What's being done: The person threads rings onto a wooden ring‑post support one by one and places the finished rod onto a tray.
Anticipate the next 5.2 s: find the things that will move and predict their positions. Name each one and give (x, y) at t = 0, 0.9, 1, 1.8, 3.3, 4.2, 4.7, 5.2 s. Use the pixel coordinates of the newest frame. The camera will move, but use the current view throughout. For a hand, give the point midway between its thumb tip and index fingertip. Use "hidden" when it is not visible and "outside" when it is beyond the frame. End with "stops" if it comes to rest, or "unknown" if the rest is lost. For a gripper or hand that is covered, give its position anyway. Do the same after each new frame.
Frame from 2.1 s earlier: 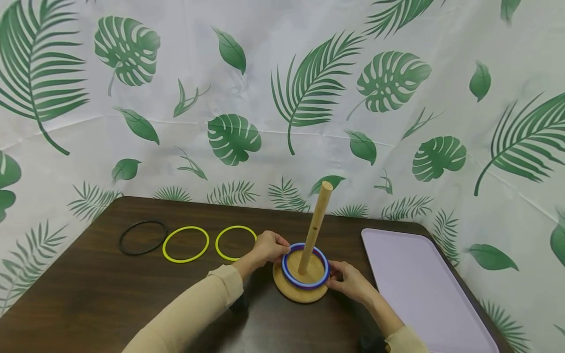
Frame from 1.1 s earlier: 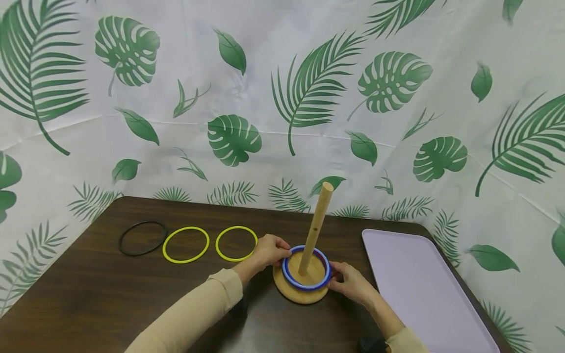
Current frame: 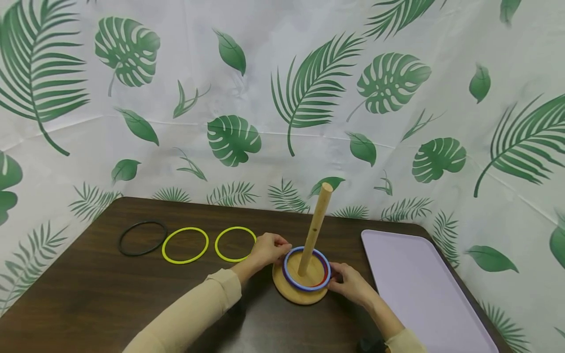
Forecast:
yellow ring: (236, 244) (236, 244) (236, 244) (236, 245) (239, 248) (265, 204) (306, 203) (320, 223)
left hand: (292, 247) (239, 229) (237, 228) (230, 229) (225, 237) (254, 201) (291, 194) (303, 214)

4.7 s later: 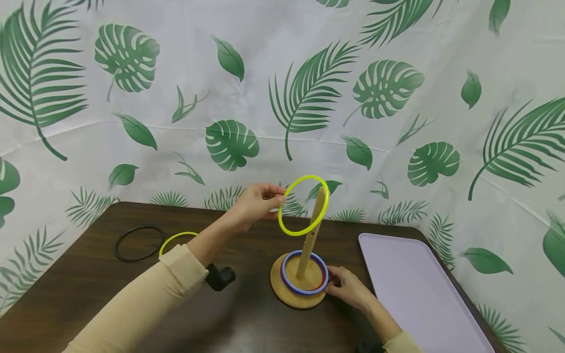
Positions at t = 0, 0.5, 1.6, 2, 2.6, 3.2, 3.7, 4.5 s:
yellow ring: (304, 206) (318, 226) (307, 270) stops
left hand: (288, 198) (301, 217) (295, 255) (296, 255) (296, 255) (295, 256) (276, 247) (199, 231)

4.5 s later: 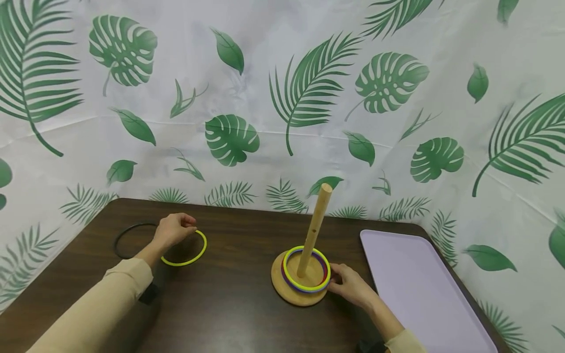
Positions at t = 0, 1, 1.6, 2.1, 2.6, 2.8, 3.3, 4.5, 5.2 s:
yellow ring: (184, 247) (181, 247) (186, 247) (196, 245) (231, 218) (248, 212) (285, 206) (304, 260) (308, 265)
left hand: (198, 227) (182, 229) (180, 231) (184, 232) (218, 211) (233, 205) (268, 195) (290, 245) (294, 251)

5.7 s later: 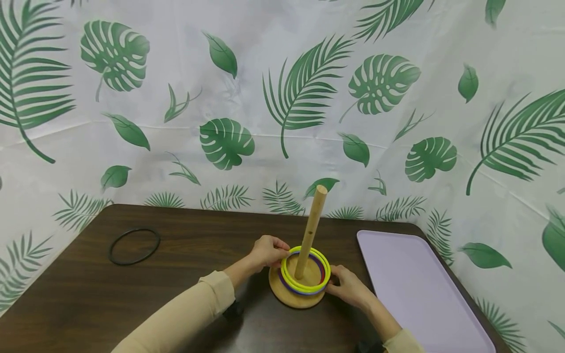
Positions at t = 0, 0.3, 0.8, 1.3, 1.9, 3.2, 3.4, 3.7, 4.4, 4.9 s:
left hand: (292, 253) (289, 252) (252, 241) (200, 235) (156, 232) (112, 241) (113, 242) (113, 243) (113, 247) (128, 243)

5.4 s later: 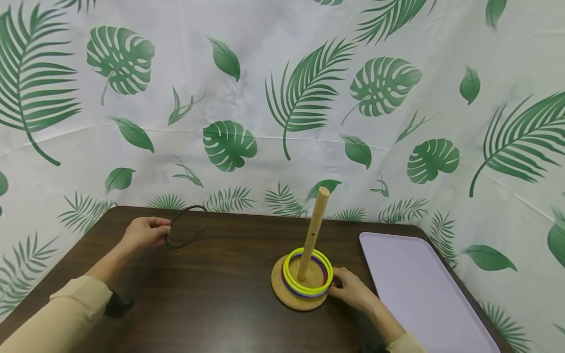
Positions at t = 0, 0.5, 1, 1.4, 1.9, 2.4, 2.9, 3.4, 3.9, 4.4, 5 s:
black ring: (186, 227) (223, 213) (261, 206) (288, 205) (313, 209) (314, 237) (311, 257) (311, 264) (310, 267) stops
left hand: (173, 228) (212, 209) (248, 199) (273, 195) (296, 198) (298, 225) (296, 244) (297, 249) stops

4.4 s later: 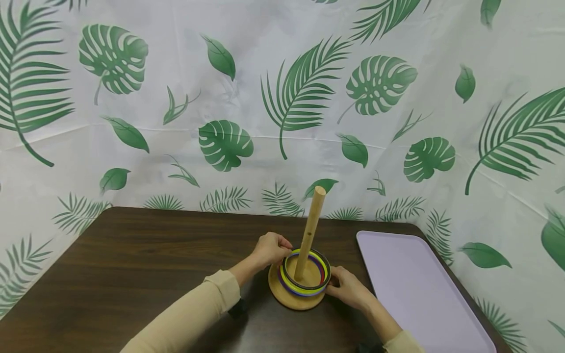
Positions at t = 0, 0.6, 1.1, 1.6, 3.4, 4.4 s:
light blue ring: (304, 277) (304, 277) (304, 277) (304, 277) (290, 267) (287, 260)
yellow ring: (305, 274) (305, 274) (305, 274) (305, 274) (291, 263) (287, 256)
yellow ring: (306, 271) (306, 271) (306, 271) (306, 271) (292, 260) (288, 253)
black ring: (306, 268) (307, 269) (307, 269) (307, 269) (293, 258) (289, 252)
wooden post with round base: (304, 256) (304, 256) (304, 256) (304, 256) (286, 243) (283, 236)
lavender tray: (418, 291) (418, 291) (418, 291) (418, 291) hidden (297, 274)
left hand: (294, 251) (292, 249) (297, 248) (307, 251) (294, 239) (291, 231)
right hand: (323, 286) (323, 285) (324, 283) (344, 274) unknown

